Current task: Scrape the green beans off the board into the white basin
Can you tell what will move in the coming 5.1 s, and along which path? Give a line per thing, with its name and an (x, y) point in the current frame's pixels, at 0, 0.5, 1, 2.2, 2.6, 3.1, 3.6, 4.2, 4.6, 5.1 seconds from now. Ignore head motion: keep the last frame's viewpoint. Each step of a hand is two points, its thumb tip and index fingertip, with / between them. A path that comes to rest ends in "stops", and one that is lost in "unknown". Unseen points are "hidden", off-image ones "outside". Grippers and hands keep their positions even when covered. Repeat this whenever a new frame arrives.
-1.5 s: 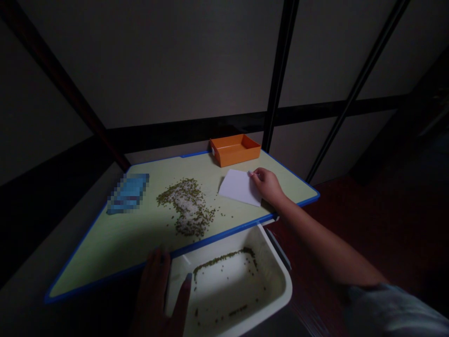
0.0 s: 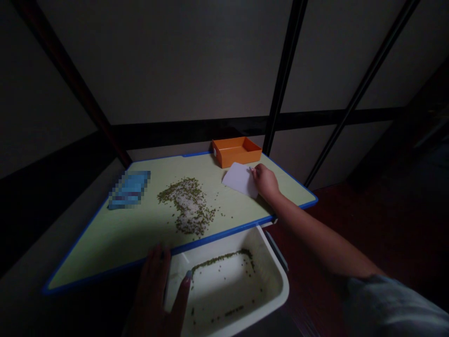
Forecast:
white plastic scraper: (241, 180) (220, 174) (223, 182) (235, 190) (237, 191) (235, 191) (234, 189) (235, 188) (239, 183) (236, 185)
right hand: (253, 169)/(252, 173) (226, 162)/(228, 166) (225, 167)/(228, 170) (236, 173)/(240, 176) (237, 173)/(241, 177) (236, 174)/(240, 177) (235, 174)/(240, 177) (236, 171)/(242, 176) (240, 167)/(246, 171) (237, 169)/(242, 173)

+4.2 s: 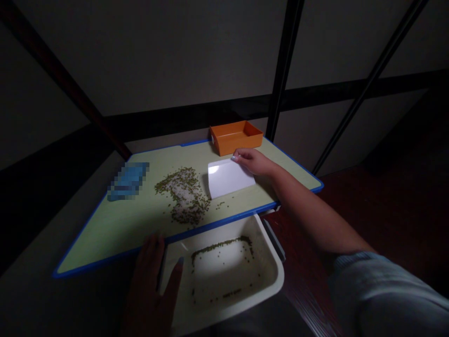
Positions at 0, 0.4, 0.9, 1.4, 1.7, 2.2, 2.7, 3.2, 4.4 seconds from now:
white plastic scraper: (229, 177) (235, 171) (231, 173) (231, 176) (231, 179) (232, 182) (230, 189) (231, 199) (227, 204)
right hand: (230, 159)/(237, 163) (234, 154)/(242, 158) (231, 156)/(237, 161) (229, 159)/(236, 163) (229, 160)/(236, 164) (229, 166)/(237, 167) (228, 174)/(238, 174) (230, 185)/(242, 184) (225, 187)/(235, 188)

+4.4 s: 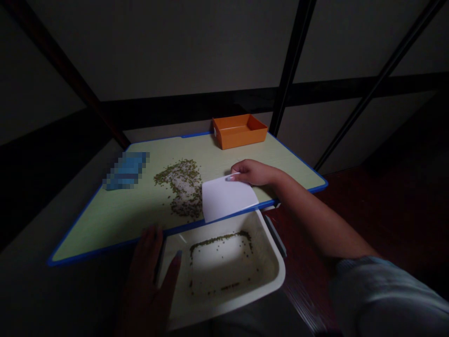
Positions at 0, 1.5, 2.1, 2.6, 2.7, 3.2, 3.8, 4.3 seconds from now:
white plastic scraper: (228, 198) (241, 148) (235, 158) (235, 159) (234, 161) (233, 164) (230, 187) (202, 229)
left hand: (173, 256)/(162, 231) (171, 261)/(152, 238) (169, 261)/(148, 238) (168, 260)/(147, 238) (169, 259)/(147, 238) (176, 258)/(161, 234) (169, 262)/(157, 235) (168, 260)/(156, 234)
right hand: (227, 180)/(237, 182) (257, 132)/(260, 146) (248, 139)/(253, 152) (244, 141)/(250, 153) (243, 142)/(249, 153) (237, 150)/(247, 155) (238, 175)/(247, 182) (217, 238)/(218, 245)

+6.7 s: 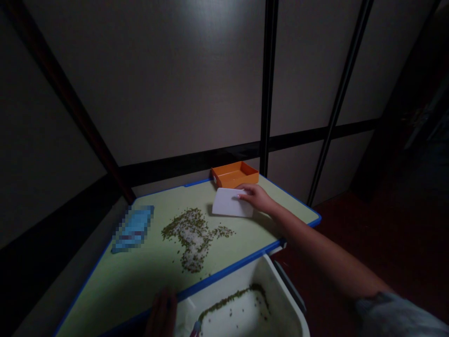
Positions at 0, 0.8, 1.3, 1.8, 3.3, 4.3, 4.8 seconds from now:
white plastic scraper: (233, 202) (229, 211) (233, 219) (254, 207) (253, 215) (253, 210) (253, 211)
right hand: (235, 197)/(233, 194) (226, 202)/(222, 199) (230, 208)/(226, 206) (254, 194)/(250, 195) (251, 202)/(247, 202) (253, 198)/(250, 199) (253, 199)/(251, 198)

